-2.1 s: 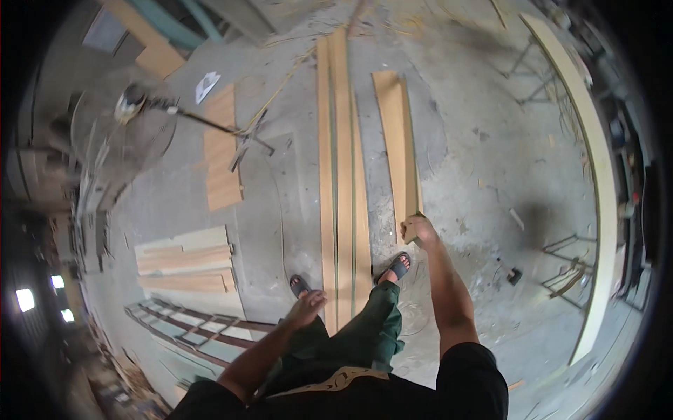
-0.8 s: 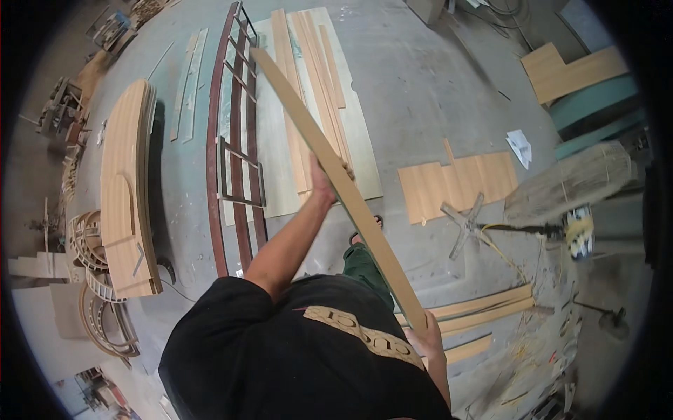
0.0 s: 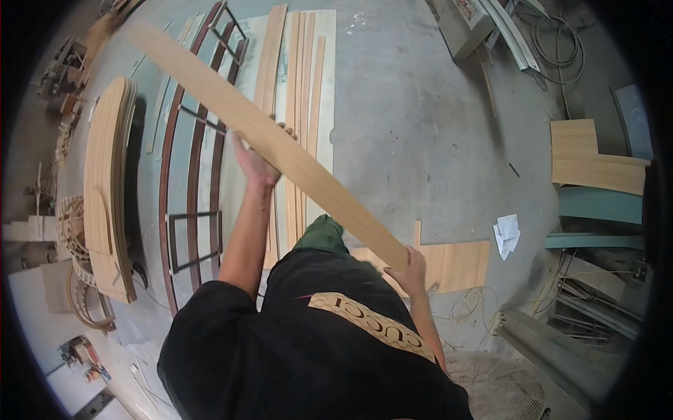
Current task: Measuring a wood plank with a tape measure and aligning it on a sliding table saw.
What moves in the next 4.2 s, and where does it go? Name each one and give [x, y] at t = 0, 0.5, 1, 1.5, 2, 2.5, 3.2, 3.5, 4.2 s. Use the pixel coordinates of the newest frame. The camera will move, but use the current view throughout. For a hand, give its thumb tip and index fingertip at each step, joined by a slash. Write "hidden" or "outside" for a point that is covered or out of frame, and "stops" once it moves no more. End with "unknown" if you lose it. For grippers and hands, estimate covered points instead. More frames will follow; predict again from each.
long light wood plank: [282, 152] [384, 77] [424, 20] outside outside outside outside stops
left hand: [232, 132]/[272, 118] [340, 61]/[350, 65] [371, 3]/[371, 13] outside outside outside outside outside outside
right hand: [387, 269]/[405, 246] [483, 171]/[495, 146] [506, 65]/[506, 54] [513, 38]/[518, 39] [508, 13]/[512, 17] outside outside outside outside

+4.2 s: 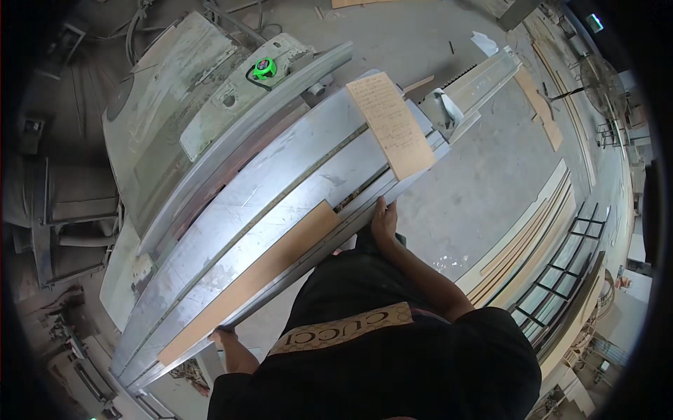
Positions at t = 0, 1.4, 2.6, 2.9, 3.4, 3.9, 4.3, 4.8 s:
long light wood plank: [250, 281] [250, 281] [313, 207] [309, 217] [309, 218] [214, 298] [198, 323] [202, 319]
green tape measure: [264, 69] [264, 69] [264, 69] [264, 69] [264, 69] [264, 69] [264, 69] [91, 281]
metal sliding saw table: [247, 226] [300, 205] [286, 203] [252, 231] [264, 224] [225, 241] stops
left hand: [202, 321]/[206, 313] [293, 279]/[281, 273] [217, 349]/[226, 343] [199, 350]/[207, 343] [181, 355]/[188, 349] [164, 362]/[158, 368] [157, 363]/[152, 362] [158, 362]/[152, 361]
right hand: [382, 196]/[384, 195] [461, 140]/[458, 137] [323, 233]/[296, 203] [331, 241]/[291, 218] [299, 242]/[271, 221] [182, 344]/[165, 333] [95, 287]/[87, 276] [96, 287]/[91, 276]

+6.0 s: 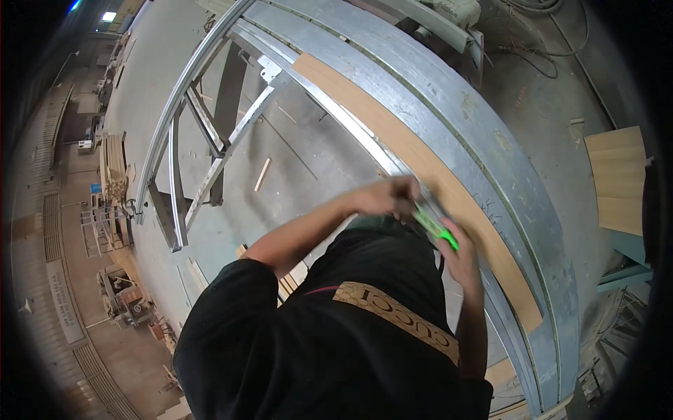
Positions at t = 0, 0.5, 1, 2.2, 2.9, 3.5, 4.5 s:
long light wood plank: [440, 178] [440, 178] [440, 178] [440, 178] [414, 156] [407, 158] [397, 162]
green tape measure: [447, 238] [493, 252] [464, 220] [526, 332] [512, 125] outside outside
metal sliding saw table: [463, 173] [463, 173] [463, 173] [463, 173] [463, 173] [463, 173] [437, 152]
left hand: [409, 202]/[410, 193] [318, 75]/[322, 76] [321, 82]/[325, 80] [349, 75]/[350, 77] [414, 113]/[411, 104] [354, 77]/[329, 58] [304, 77]/[312, 102]
right hand: [444, 242]/[447, 224] [487, 248]/[489, 243] [481, 234]/[483, 229] [526, 328]/[526, 327] [495, 91]/[513, 90] outside [460, 247]/[493, 230]

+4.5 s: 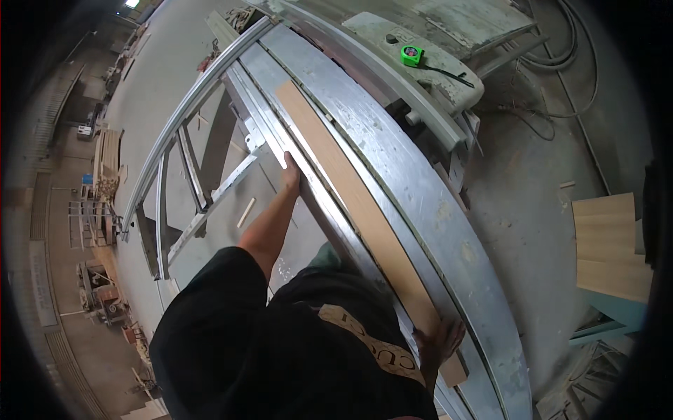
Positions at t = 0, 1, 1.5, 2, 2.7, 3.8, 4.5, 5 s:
long light wood plank: [373, 226] [394, 182] [383, 140] [379, 134] [362, 124] [374, 156] [376, 144] [378, 141]
metal sliding saw table: [405, 247] [385, 217] [367, 176] stops
left hand: [286, 149]/[293, 170] [301, 168]/[293, 189] [320, 63]/[301, 58] [324, 61]/[306, 57] [313, 50]/[297, 44] [308, 48]/[298, 55] [306, 41]/[294, 47] [323, 59]/[311, 56]
right hand: [415, 330]/[448, 318] [444, 288]/[470, 268] [433, 224]/[458, 202] [433, 219]/[459, 197] [418, 201]/[445, 180] [407, 187]/[439, 172] [407, 189]/[440, 169] [422, 210]/[451, 193]

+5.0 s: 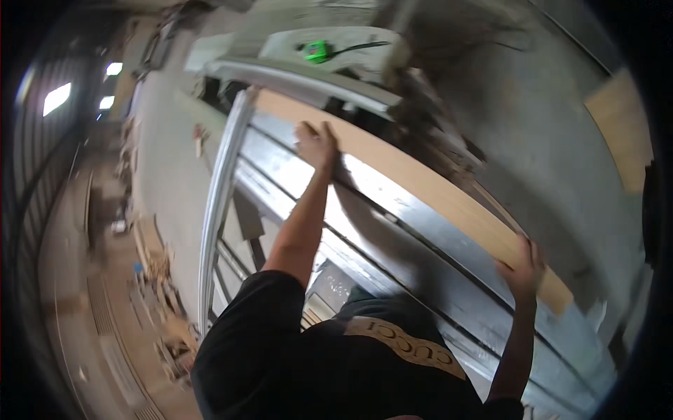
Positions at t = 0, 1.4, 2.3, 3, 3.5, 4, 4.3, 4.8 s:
long light wood plank: [415, 178] [417, 179] [392, 171] [363, 153] [345, 147] [333, 143] [322, 140] [320, 127]
metal sliding saw table: [431, 257] [431, 257] [418, 242] [393, 229] [376, 225] [365, 223] [348, 218] [337, 200]
left hand: [318, 127]/[302, 128] [306, 126]/[293, 127] [297, 123]/[275, 122] [278, 118]/[261, 119] [263, 118]/[252, 117] [262, 119]/[253, 118] [258, 127]/[254, 121] [263, 120]/[256, 113]
right hand: [498, 256]/[517, 232] [498, 257]/[493, 244] [491, 250]/[486, 237] [475, 237]/[469, 222] [465, 232]/[459, 216] [451, 224]/[442, 206] [434, 213]/[423, 198] [417, 198]/[411, 186]

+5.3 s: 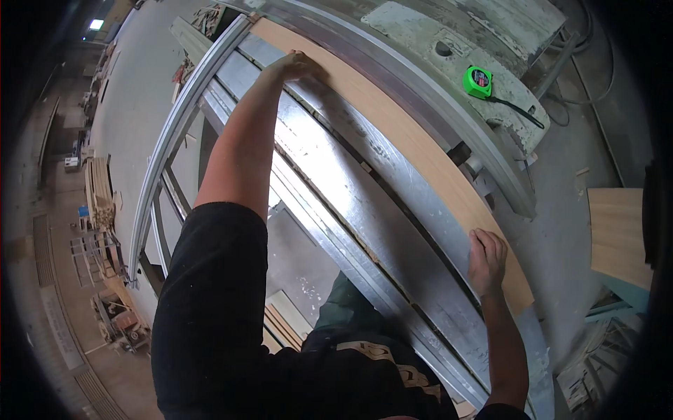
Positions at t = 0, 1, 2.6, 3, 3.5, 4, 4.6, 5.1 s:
long light wood plank: [412, 142] [400, 143] [404, 138] [407, 146] [405, 149] [402, 153] [400, 158] [402, 162]
metal sliding saw table: [400, 220] [384, 214] [380, 208] [383, 215] [389, 223] [389, 231] [396, 242] [397, 247]
left hand: [311, 74]/[317, 73] [297, 73]/[302, 74] [292, 60]/[293, 62] [283, 62]/[283, 60] [274, 60]/[273, 58] [257, 58]/[258, 56] [253, 60]/[256, 59] [248, 60]/[252, 60]
right hand: [474, 244]/[473, 232] [462, 235]/[457, 220] [459, 228]/[454, 214] [455, 228]/[451, 214] [452, 228]/[446, 214] [444, 229]/[439, 215] [439, 235]/[434, 221] [435, 238]/[431, 226]

